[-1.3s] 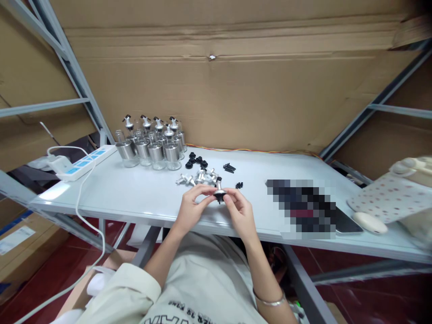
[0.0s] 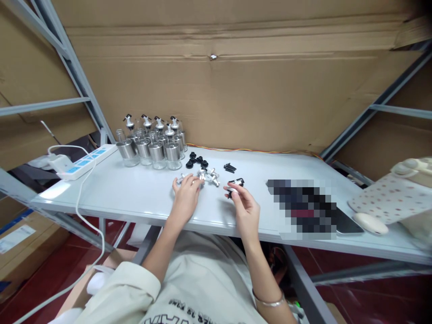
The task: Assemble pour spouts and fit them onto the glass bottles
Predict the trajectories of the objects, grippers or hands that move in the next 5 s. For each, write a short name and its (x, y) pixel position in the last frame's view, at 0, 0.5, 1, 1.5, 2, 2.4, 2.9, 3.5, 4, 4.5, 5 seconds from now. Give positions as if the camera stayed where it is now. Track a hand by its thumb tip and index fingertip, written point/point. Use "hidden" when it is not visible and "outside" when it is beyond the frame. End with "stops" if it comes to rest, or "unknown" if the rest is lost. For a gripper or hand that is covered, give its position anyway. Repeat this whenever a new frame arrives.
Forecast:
silver pour spout with black stopper: (231, 190) (229, 190) (234, 189) (236, 188) (237, 189) (241, 189) (252, 163) (227, 165) (227, 165) (222, 162) (224, 161)
glass bottle with steel sleeve: (157, 153) (157, 153) (157, 152) (157, 152) (192, 170) (219, 200) (219, 198) (217, 199) (216, 203) stops
left hand: (196, 189)/(205, 183) (196, 190)/(204, 185) (168, 141)/(159, 122) (157, 138)/(154, 131) (187, 153)/(180, 146) (225, 182)/(223, 174) (227, 181)/(221, 172) (224, 181)/(215, 162) (227, 184)/(218, 162) (227, 185)/(219, 163) (226, 184)/(214, 167)
right hand: (232, 192)/(228, 186) (228, 193)/(224, 188) (234, 192)/(230, 188) (236, 192)/(232, 188) (239, 191)/(233, 187) (243, 191)/(239, 187) (249, 170)/(250, 165) (217, 176)/(225, 162) (215, 175)/(225, 161) (211, 175)/(212, 163) (212, 175)/(212, 165)

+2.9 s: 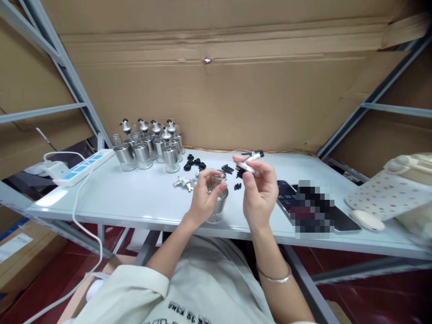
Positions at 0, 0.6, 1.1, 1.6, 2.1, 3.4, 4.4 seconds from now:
silver pour spout with black stopper: (247, 166) (221, 168) (221, 168) (216, 166) (218, 165) (218, 172) (141, 157)
glass bottle with steel sleeve: (216, 202) (214, 203) (213, 207) (214, 207) (212, 208) (213, 208) (156, 184)
left hand: (224, 184)/(218, 175) (221, 184)/(211, 165) (224, 186)/(215, 165) (224, 188)/(216, 166) (223, 187)/(211, 171) (227, 189)/(215, 174) (158, 166)/(149, 156)
right hand: (244, 173)/(245, 167) (214, 179)/(221, 165) (212, 179)/(221, 164) (208, 178)/(209, 167) (209, 179)/(209, 168) (214, 182)/(209, 178) (217, 193)/(211, 188)

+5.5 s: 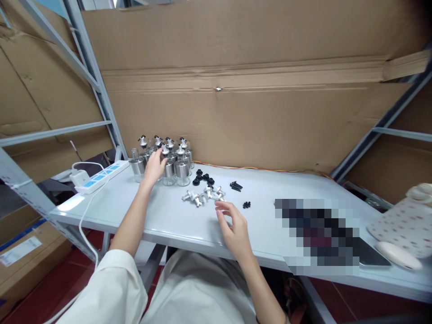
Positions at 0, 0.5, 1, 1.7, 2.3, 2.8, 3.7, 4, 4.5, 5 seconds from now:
steel-sleeved glass bottle with spout: (182, 170) (182, 170) (182, 170) (182, 169) (217, 218) (225, 218) stops
black plastic spout lever: hidden hidden hidden hidden (238, 183) (243, 181) (233, 178) stops
left hand: (165, 159)/(163, 149) (165, 159)/(161, 147) (184, 146)/(185, 145) (179, 141)/(180, 142) (231, 182)/(229, 181) (235, 186)/(223, 182) (238, 193)/(223, 177) (238, 194)/(226, 175) stops
right hand: (219, 211)/(215, 206) (218, 213)/(214, 208) (235, 209)/(228, 206) (236, 186)/(230, 188) (242, 182)/(239, 183) (250, 178)/(247, 182) (234, 176)/(232, 179) (232, 178)/(226, 180) (236, 181)/(228, 178) (234, 181)/(227, 180)

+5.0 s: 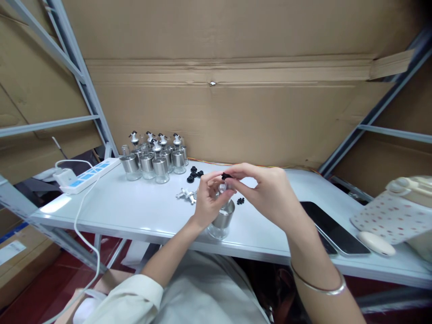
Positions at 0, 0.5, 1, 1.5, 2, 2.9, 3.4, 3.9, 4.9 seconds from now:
black plastic spout lever: (225, 176) (230, 178) (250, 171) (240, 173) (240, 196) (227, 172) (227, 175) stops
left hand: (232, 193)/(222, 174) (232, 193)/(223, 179) (231, 192)/(224, 178) (228, 186)/(224, 163) (237, 200)/(245, 191) (223, 181)/(220, 160) (223, 181)/(225, 173) (228, 187)/(225, 174) (228, 183)/(225, 174)
right hand: (229, 179)/(221, 178) (232, 181)/(224, 180) (246, 171)/(234, 167) (243, 177)/(240, 179) (244, 193)/(250, 209) (235, 177)/(226, 171) (236, 182)/(223, 174) (234, 183)/(226, 175) (222, 196)/(231, 183)

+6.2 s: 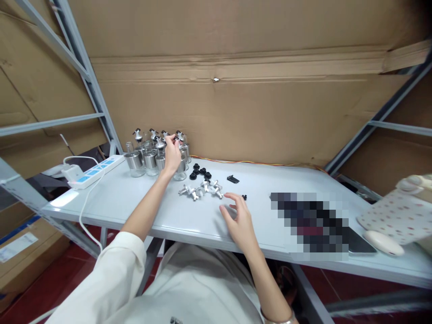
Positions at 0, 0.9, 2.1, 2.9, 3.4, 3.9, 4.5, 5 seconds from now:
glass bottle with steel sleeve: (150, 161) (149, 163) (184, 194) (180, 190) stops
silver pour spout body: hidden hidden hidden (215, 200) (221, 202) (220, 201) (225, 204) (224, 205)
left hand: (178, 139)/(175, 136) (149, 145)/(149, 143) (178, 169)/(181, 168) (214, 207)/(217, 194) (226, 201)/(223, 199) (224, 203)/(220, 203) (228, 212)/(232, 201) (226, 213)/(231, 202)
right hand: (223, 206)/(222, 198) (223, 207)/(222, 201) (222, 207)/(219, 198) (221, 206)/(213, 207) (229, 203)/(222, 206) (233, 202)/(227, 200) (246, 205)/(241, 200) (243, 207)/(240, 202)

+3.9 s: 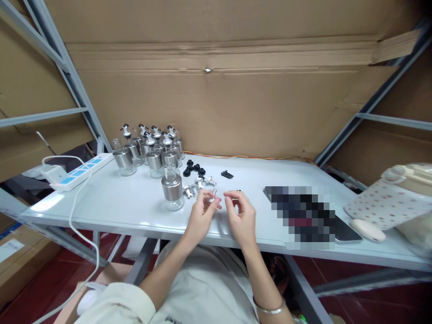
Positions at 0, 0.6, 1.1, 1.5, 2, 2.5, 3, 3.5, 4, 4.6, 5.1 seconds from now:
small black spout cap: hidden (236, 194) (235, 196) (230, 199) (222, 203) (226, 197) (226, 197) (226, 196) (225, 195) (223, 196) (220, 190)
left hand: (218, 200)/(214, 200) (223, 209)/(227, 198) (221, 210)/(225, 198) (213, 210)/(221, 202) (214, 211)/(219, 201) (216, 217)/(220, 197) (216, 216)/(220, 195) (218, 215)/(219, 194) (219, 214)/(219, 193) (217, 215)/(220, 194) (214, 209)/(214, 190)
right hand: (227, 199)/(222, 197) (240, 200)/(235, 196) (237, 203)/(234, 197) (219, 206)/(216, 207) (223, 206)/(223, 206) (228, 199)/(225, 196) (228, 200)/(225, 198) (226, 200)/(227, 198) (217, 208)/(226, 196) (218, 209)/(224, 199) (221, 204)/(225, 193)

